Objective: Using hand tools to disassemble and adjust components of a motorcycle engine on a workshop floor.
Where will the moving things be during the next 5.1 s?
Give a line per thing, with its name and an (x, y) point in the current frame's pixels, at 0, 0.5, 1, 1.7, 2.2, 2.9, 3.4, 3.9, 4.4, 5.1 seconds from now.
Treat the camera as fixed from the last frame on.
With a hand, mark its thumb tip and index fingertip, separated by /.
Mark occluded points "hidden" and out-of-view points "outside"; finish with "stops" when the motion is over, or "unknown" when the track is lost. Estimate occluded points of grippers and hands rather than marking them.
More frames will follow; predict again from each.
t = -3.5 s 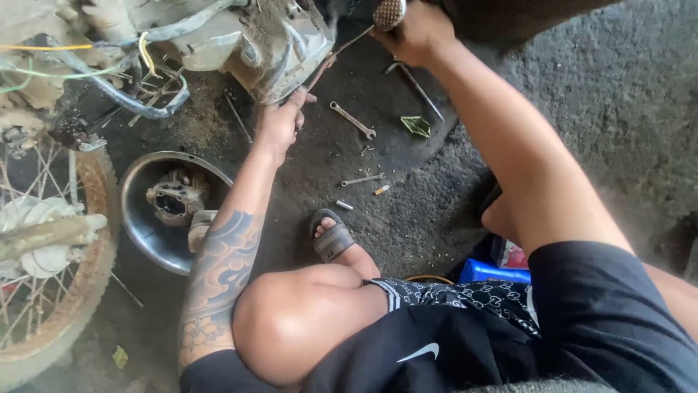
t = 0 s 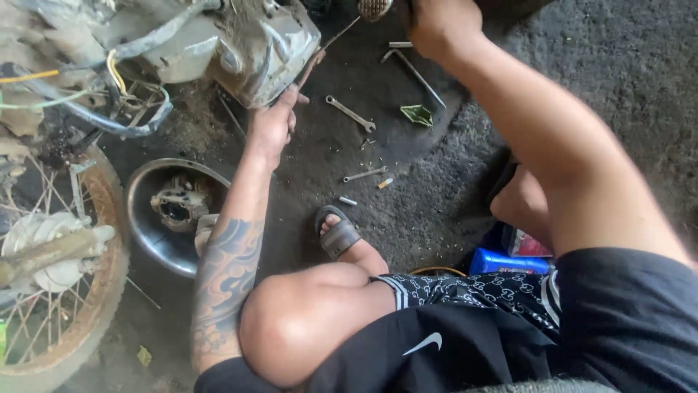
claw hammer with dark handle: hidden hidden hidden (458, 71) (435, 95) (482, 40) (488, 22) (498, 16) (427, 40) outside
rusty gear shift lever with round pedal: (318, 56) (320, 60) (318, 57) (318, 58) (319, 66) (322, 70) (315, 80) (323, 76) (332, 66) (365, 15)
left hand: (293, 86)/(306, 105) (293, 85)/(307, 104) (293, 87)/(306, 105) (289, 89)/(302, 108) (258, 107)/(269, 118) (266, 115)/(284, 123) (267, 118)/(283, 128) (270, 112)/(287, 126) (277, 111)/(278, 113) (247, 128)/(262, 106)
right hand: (406, 28)/(417, 25) (393, 26)/(401, 14) unknown

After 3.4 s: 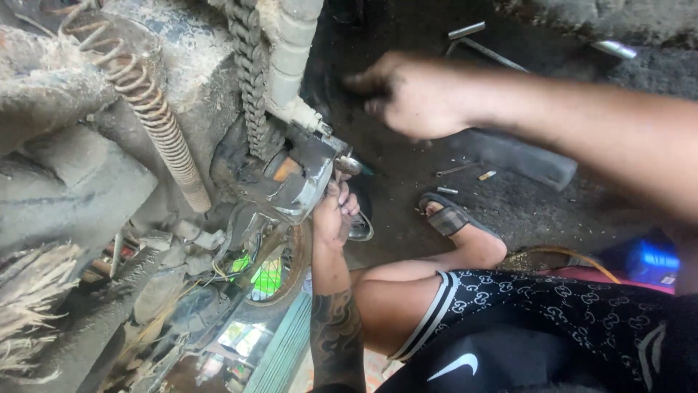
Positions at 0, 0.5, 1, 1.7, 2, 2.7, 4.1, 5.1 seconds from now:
claw hammer with dark handle: (496, 151) (489, 173) (414, 178) (394, 136) stops
rusty gear shift lever with round pedal: (342, 175) (346, 176) (349, 168) (343, 163) (343, 163) (343, 163) (344, 163) (338, 215)
left hand: (331, 179)/(347, 180) (330, 178)/(348, 182) (330, 186)/(337, 176) (305, 229)/(315, 195) (290, 230)/(309, 193) (288, 224)/(300, 185) (293, 212)/(307, 178) (294, 209)/(308, 160)
right hand: (373, 107)/(367, 110) (373, 132)/(368, 137) (369, 155)/(332, 129) (338, 168)/(279, 171) (336, 168)/(286, 170) (336, 178)/(275, 172) (344, 164)/(337, 120) (344, 113)/(356, 120)

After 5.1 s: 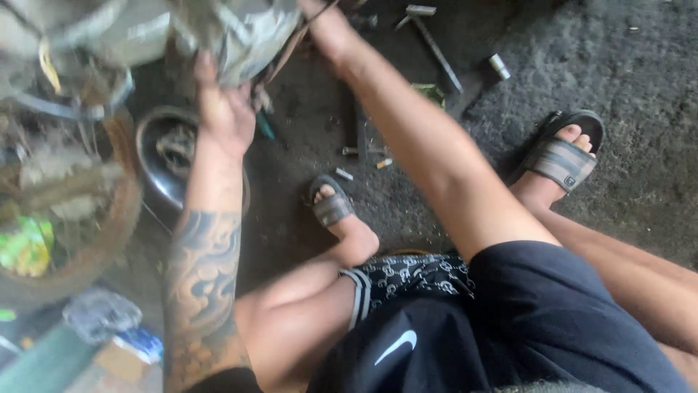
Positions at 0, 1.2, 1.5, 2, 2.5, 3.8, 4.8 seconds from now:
claw hammer with dark handle: (360, 115) (412, 41) (435, 48) hidden hidden (419, 37) (419, 37)
rusty gear shift lever with round pedal: (292, 44) (292, 44) (300, 30) (298, 27) (297, 17) (289, 22) (278, 53)
left hand: (201, 52)/(231, 26) (324, 87)/(300, 80) (316, 47)/(302, 20) (288, 45)/(290, 38) (289, 48)/(281, 58) (256, 71)/(260, 77) (255, 70)/(261, 65)
right hand: (294, 4)/(297, 27) (402, 21)/(402, 10) outside unknown

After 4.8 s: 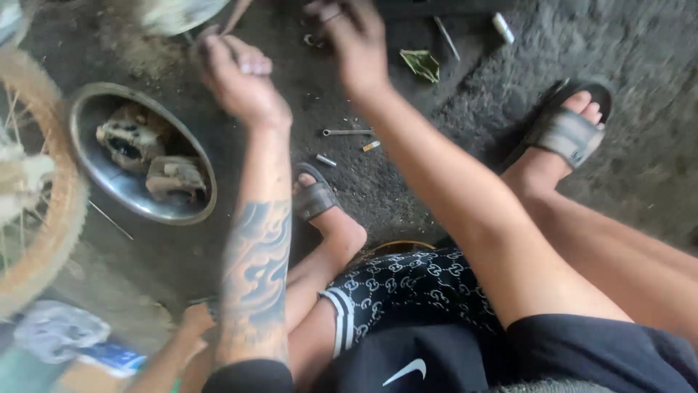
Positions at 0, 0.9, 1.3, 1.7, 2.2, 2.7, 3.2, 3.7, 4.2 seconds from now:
claw hammer with dark handle: (420, 9) (420, 9) (420, 9) (420, 9) (420, 9) (420, 9) (420, 9) (420, 9) (403, 15)
rusty gear shift lever with round pedal: (238, 13) hidden hidden outside stops
teal-handled screwdriver: (221, 97) (221, 97) (221, 97) (220, 98) (320, 169) (333, 138) (264, 193) (215, 287) (329, 77)
left hand: (212, 40)/(220, 33) (230, 74)/(225, 56) (260, 194)/(261, 182) (243, 118)/(223, 110) (301, 213)/(298, 176) (312, 185)/(305, 162) (269, 206)/(257, 186) (222, 296)/(197, 275) (291, 180)/(288, 130)

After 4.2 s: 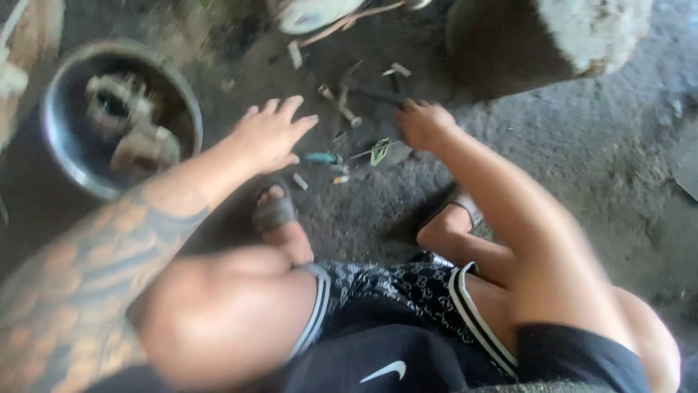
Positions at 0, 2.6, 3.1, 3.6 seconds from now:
claw hammer with dark handle: (384, 98) hidden hidden (448, 64)
left hand: (294, 161)/(309, 121) (284, 39)/(285, 61) (282, 40)/(284, 60) (278, 44)/(278, 64)

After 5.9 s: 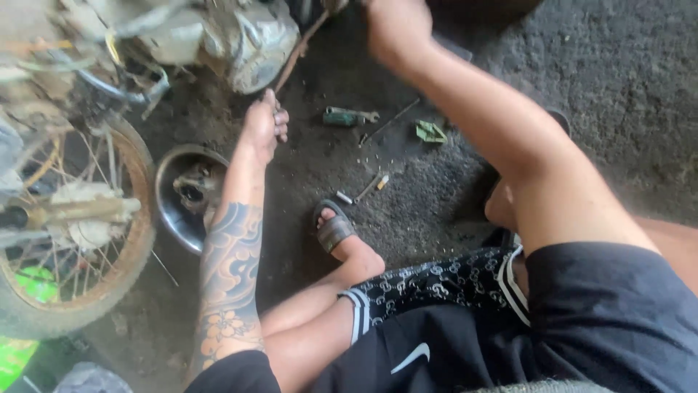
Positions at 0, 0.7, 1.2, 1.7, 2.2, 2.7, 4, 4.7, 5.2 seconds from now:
claw hammer with dark handle: (445, 48) (372, 59) (386, 112) (386, 112) (386, 112) (386, 112) (386, 112) (386, 112) hidden
rusty gear shift lever with round pedal: (300, 49) (302, 51) (300, 57) (306, 59) (308, 56) (308, 51) (292, 56) (300, 22) hidden
left hand: (269, 91)/(276, 108) (274, 90)/(282, 89) (277, 67)/(284, 101) (276, 73)/(273, 88) (281, 71)/(284, 100) (281, 75)/(281, 100) (272, 79)/(279, 103) (256, 61)/(265, 86) (289, 79)/(292, 91)
right hand: (376, 34)/(353, 14) (366, 48)/(375, 40) (315, 42)/(333, 43) (324, 34)/(337, 35) (314, 40)/(338, 36) (303, 50)/(343, 42) (322, 46)/(336, 43) outside (426, 117)/(415, 91)

